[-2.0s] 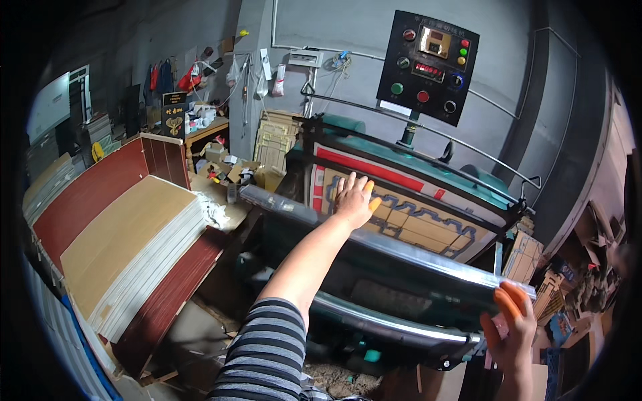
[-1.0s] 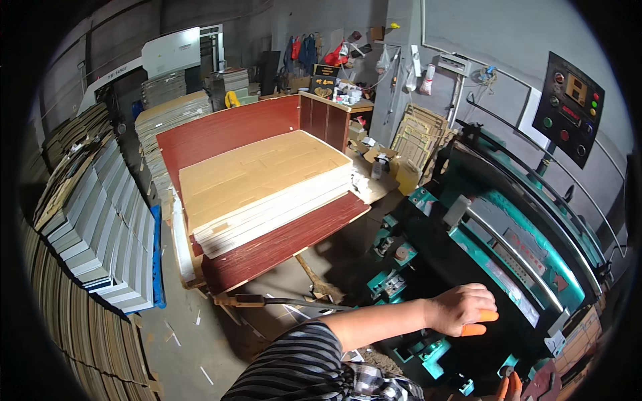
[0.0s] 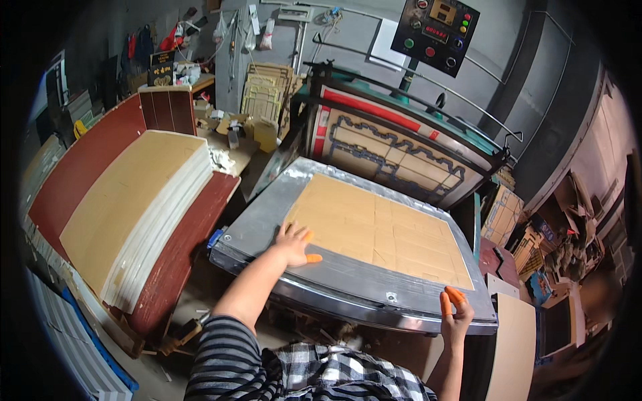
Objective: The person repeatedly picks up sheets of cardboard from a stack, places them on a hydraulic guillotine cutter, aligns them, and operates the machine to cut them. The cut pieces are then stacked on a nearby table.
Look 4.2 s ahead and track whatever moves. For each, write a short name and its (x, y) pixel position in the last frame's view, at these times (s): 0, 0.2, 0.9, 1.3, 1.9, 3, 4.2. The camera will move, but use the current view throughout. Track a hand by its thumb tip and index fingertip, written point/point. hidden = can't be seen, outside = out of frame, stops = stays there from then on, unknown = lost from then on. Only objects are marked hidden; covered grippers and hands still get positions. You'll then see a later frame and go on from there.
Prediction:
brown cardboard sheet: (379, 231) (381, 238) (377, 252) (362, 208) (99, 197) (127, 188) (127, 188)
brown cardboard sheet: (514, 346) (514, 346) (514, 346) (514, 346) hidden hidden (512, 365)
left hand: (322, 258)/(311, 229) (319, 288)/(316, 253) (281, 256)/(293, 247) (275, 144)/(285, 146) (69, 302)/(62, 284) (127, 276)/(110, 261) (369, 223)/(374, 196)
right hand: (444, 296)/(448, 289) (422, 289)/(438, 271) (426, 310)/(431, 289) (429, 270)/(427, 254) (154, 191)/(143, 179) (184, 274)/(179, 258) (482, 373)/(505, 370)

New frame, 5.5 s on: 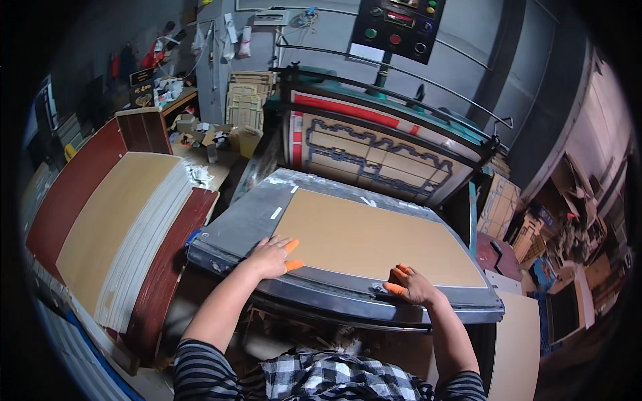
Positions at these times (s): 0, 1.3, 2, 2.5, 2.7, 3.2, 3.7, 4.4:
brown cardboard sheet: (375, 239) (363, 227) stops
left hand: (299, 264)/(294, 242) (303, 247)/(286, 228) (315, 263)/(308, 240) (317, 265)/(311, 244) (311, 266)/(305, 244) (310, 267)/(304, 243) (312, 267)/(304, 243) (320, 267)/(310, 243)
right hand: (386, 287)/(394, 270) (354, 265)/(368, 250) (358, 250)/(372, 234) (389, 179)/(404, 166) (388, 238)/(404, 234) (389, 243)/(404, 244) (411, 105)/(423, 82) (425, 69)/(423, 45)

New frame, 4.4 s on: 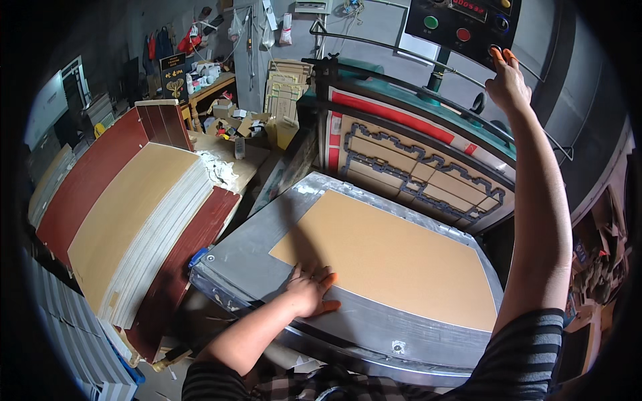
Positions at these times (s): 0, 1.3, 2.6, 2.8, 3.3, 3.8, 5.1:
brown cardboard sheet: (391, 256) hidden (390, 284) (390, 310) (402, 295) (71, 224) (120, 211)
left hand: (338, 306)/(332, 274) (429, 310)/(438, 293) (315, 340)/(312, 299) (282, 338)/(300, 314) (240, 221)/(253, 213) unknown
right hand: (496, 80)/(494, 47) (486, 358)/(500, 347) (442, 350)/(459, 333) (451, 383)/(470, 362) (467, 365)/(466, 351) (153, 207)/(142, 192) (483, 361)/(496, 353)

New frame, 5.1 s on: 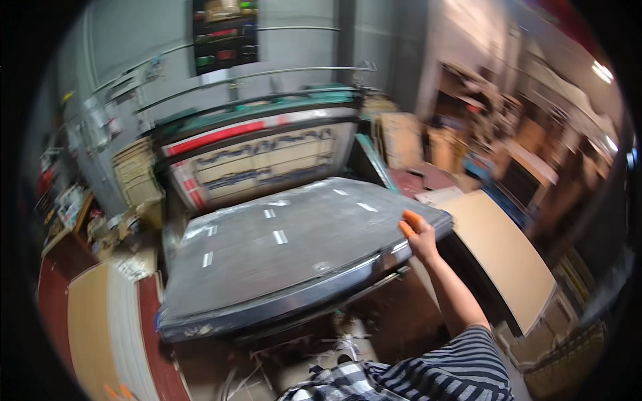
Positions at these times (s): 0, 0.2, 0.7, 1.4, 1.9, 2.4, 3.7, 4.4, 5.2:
brown cardboard sheet: (494, 251) (494, 251) (510, 227) (322, 208) (297, 227) (284, 206) (282, 219) (292, 218) (275, 216)
left hand: (123, 387)/(108, 386) (133, 298)/(117, 284) (261, 231)/(257, 205) (256, 266)/(238, 237) (251, 271)/(236, 255) (225, 271)/(213, 259) (254, 273)/(239, 261) (276, 275)/(260, 257) (287, 278)/(270, 259)
right hand: (403, 232)/(408, 220) (475, 257)/(497, 244) (503, 261)/(509, 257) (367, 233)/(364, 220) (343, 250)/(337, 240) (298, 222)/(294, 214) (327, 245)/(330, 227) (326, 243)/(328, 230) (267, 68)/(255, 50)

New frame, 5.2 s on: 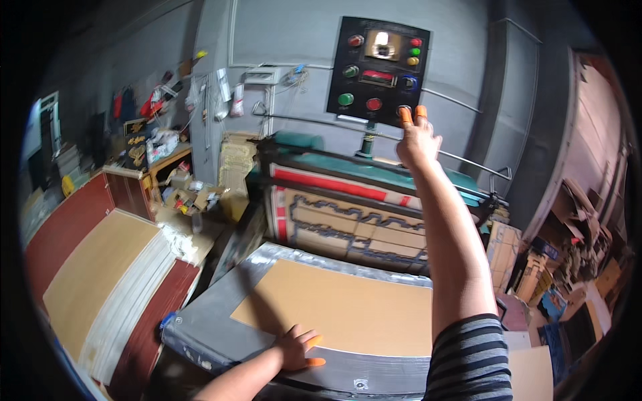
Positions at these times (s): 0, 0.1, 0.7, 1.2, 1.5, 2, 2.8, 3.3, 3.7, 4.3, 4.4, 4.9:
brown cardboard sheet: (346, 309) (346, 309) hidden hidden hidden hidden (339, 356) (335, 360) (56, 252) (94, 271) (101, 270) (102, 264)
brown cardboard sheet: (530, 376) (530, 376) (530, 376) (530, 376) (530, 376) (530, 376) (530, 376) hidden hidden hidden hidden outside
left hand: (323, 361)/(318, 333) (330, 364)/(325, 335) (351, 230)/(345, 206) (368, 311)/(366, 293) (373, 319)/(367, 299) (383, 285)/(381, 248) outside/(273, 380) (224, 317)/(229, 314) unknown
right hand: (415, 140)/(409, 112) (424, 137)/(421, 110) (499, 356)/(505, 340) (481, 390)/(489, 380) (475, 391)/(483, 382) (484, 398)/(491, 390) outside/(418, 379) (415, 400)/(414, 387) (162, 308)/(143, 280) (180, 396)/(175, 384) outside outside

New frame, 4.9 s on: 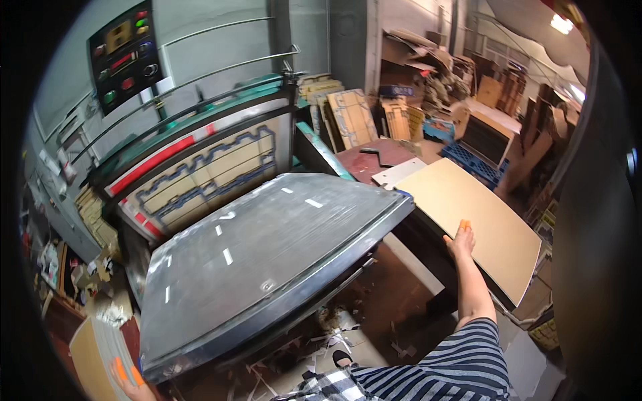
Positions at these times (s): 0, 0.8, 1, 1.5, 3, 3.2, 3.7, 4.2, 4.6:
brown cardboard sheet: (473, 219) (432, 132) (309, 183) (247, 250) (241, 243) stops
left hand: (132, 371)/(118, 361) (209, 275)/(201, 254) (172, 294)/(128, 284) (206, 316)/(191, 301) (251, 293)/(234, 280) (254, 292)/(236, 279) (259, 291)/(239, 278) stops
right hand: (445, 240)/(463, 221) (488, 173)/(485, 164) (407, 206)/(393, 190) (271, 271)/(268, 267) (208, 212)/(207, 192) (174, 140)/(173, 116) (170, 83)/(168, 61) (178, 88)/(170, 66) (173, 64)/(163, 44)

